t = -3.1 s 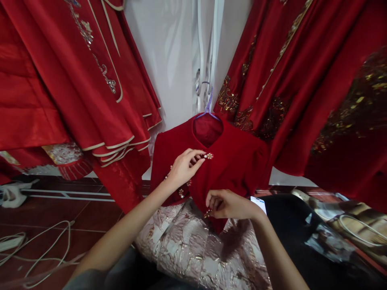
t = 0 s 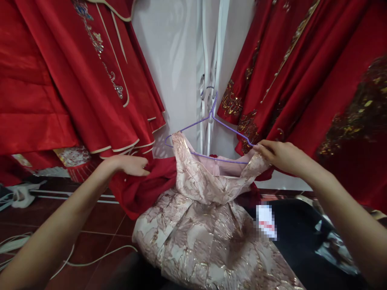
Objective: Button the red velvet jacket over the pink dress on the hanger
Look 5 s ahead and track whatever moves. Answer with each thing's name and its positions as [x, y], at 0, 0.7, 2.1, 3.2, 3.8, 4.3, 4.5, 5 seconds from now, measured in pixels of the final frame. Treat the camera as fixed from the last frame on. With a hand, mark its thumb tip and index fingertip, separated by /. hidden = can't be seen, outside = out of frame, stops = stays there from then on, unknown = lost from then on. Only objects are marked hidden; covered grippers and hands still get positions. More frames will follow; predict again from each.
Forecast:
red velvet jacket: [148, 184] [180, 210] stops
pink brocade dress: [209, 222] [220, 221] [222, 234] [224, 231] [224, 228] [216, 222] stops
left hand: [148, 174]/[142, 174] [183, 140]/[180, 133] [208, 161]/[210, 162] [224, 172]/[225, 174] [180, 150]/[181, 151] [156, 154]/[157, 154] [155, 154]/[156, 154] [169, 139]/[171, 140]
right hand: [256, 148]/[257, 151] [263, 148]/[260, 143] [281, 172]/[279, 171] [262, 139]/[259, 136] [251, 138]/[252, 144] stops

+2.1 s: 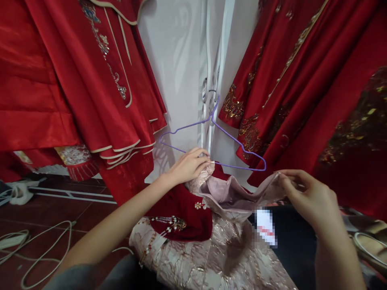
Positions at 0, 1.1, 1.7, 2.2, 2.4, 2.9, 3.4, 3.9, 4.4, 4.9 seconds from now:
red velvet jacket: [181, 211] [181, 211] [181, 211] [181, 211] [181, 211] [181, 211] [181, 211] [152, 192] [204, 144] [206, 143]
pink brocade dress: [221, 240] [223, 236] [223, 233] [215, 227] [215, 226] [214, 226] [214, 227] [210, 226] [208, 224] [210, 221]
left hand: [208, 164]/[210, 165] [224, 176]/[225, 178] [180, 153]/[182, 154] [157, 156]/[158, 156] [155, 156]/[157, 155] [169, 141]/[171, 141] [177, 158]/[167, 166] [164, 160]/[163, 160] [193, 113]/[196, 115] [197, 124]/[200, 126]
right hand: [282, 178]/[280, 177] [263, 144]/[260, 141] [252, 142]/[252, 148] [252, 142]/[253, 146] [252, 142]/[252, 146] [253, 142]/[252, 146] [252, 142]/[252, 147] [252, 141]/[251, 146] [256, 130]/[251, 146] [231, 127]/[227, 153]

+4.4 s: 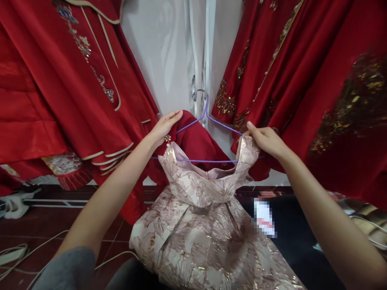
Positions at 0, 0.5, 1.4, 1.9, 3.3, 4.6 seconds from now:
red velvet jacket: [193, 143] [196, 142] [203, 142] [209, 141] [205, 166] [205, 176]
pink brocade dress: [207, 222] [197, 250] stops
left hand: [184, 113]/[187, 113] [189, 123]/[192, 124] [182, 129]/[181, 130] [170, 128]/[179, 124] [199, 159]/[196, 152] [206, 166]/[206, 163]
right hand: [247, 125]/[244, 141] [223, 124]/[220, 150] [234, 136]/[224, 130] [257, 133]/[243, 120] [204, 177]/[200, 171] [209, 163]/[211, 168]

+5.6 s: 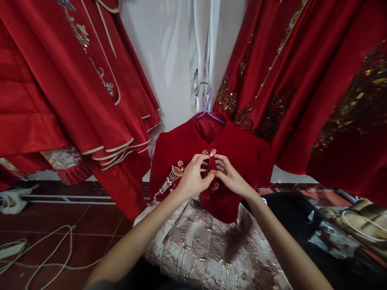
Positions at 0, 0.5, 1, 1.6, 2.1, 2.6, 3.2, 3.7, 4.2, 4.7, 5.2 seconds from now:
left hand: [212, 173]/[213, 158] [216, 168]/[213, 155] [203, 184]/[206, 184] [190, 185]/[189, 187] [184, 178]/[182, 170] [182, 174]/[182, 166] [184, 169]/[182, 164] [182, 169]/[183, 166] [181, 198]/[177, 185] [177, 192]/[173, 184] [175, 196]/[178, 193]
right hand: [212, 171]/[212, 157] [234, 168]/[237, 159] [212, 189]/[206, 186] [198, 190]/[202, 185] [202, 181]/[199, 180] [190, 167]/[187, 168] [190, 167]/[186, 168] [189, 166]/[186, 167] [207, 181]/[213, 162] [211, 183]/[209, 177] [202, 195]/[203, 188]

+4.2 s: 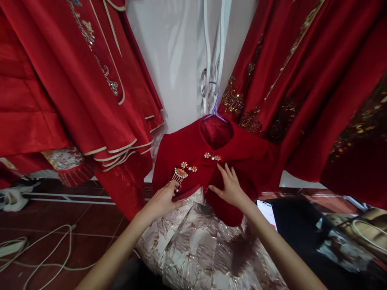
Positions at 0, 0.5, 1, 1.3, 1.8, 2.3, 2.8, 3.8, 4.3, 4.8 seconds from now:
left hand: [185, 202]/[180, 188] [181, 196]/[176, 188] [179, 201]/[181, 197] [182, 200]/[186, 197] [188, 199]/[186, 196] [185, 196]/[188, 194] [182, 195]/[183, 194] unknown
right hand: [211, 184]/[218, 165] [217, 187]/[214, 181] [206, 199]/[208, 193] [200, 207]/[198, 201] [193, 194]/[191, 192] [192, 193]/[189, 188] [207, 193]/[205, 185] unknown

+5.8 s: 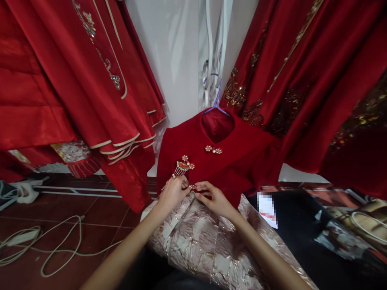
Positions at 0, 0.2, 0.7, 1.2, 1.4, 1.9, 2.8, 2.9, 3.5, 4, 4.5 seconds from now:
red velvet jacket: [216, 163] [217, 162] [217, 162] [217, 162] [218, 162] [219, 162] [220, 164] [220, 163] [221, 164] [221, 163] [217, 133]
left hand: [189, 188]/[188, 187] [189, 187]/[189, 187] [187, 187]/[188, 187] [192, 169]/[193, 171] [191, 164]/[192, 163] [189, 161]/[191, 162] [216, 152]/[216, 150] [216, 151]/[216, 151] [223, 150]/[222, 153] [201, 154]/[210, 142] [173, 147]/[171, 127]
right hand: [197, 194]/[196, 187] [197, 195]/[195, 186] [196, 196]/[195, 188] [204, 198]/[210, 192] [208, 198]/[213, 192] [207, 198]/[213, 193] [223, 206]/[226, 201] [223, 206]/[227, 200] [215, 209]/[212, 201] [210, 152]/[219, 137] [228, 171]/[246, 151]

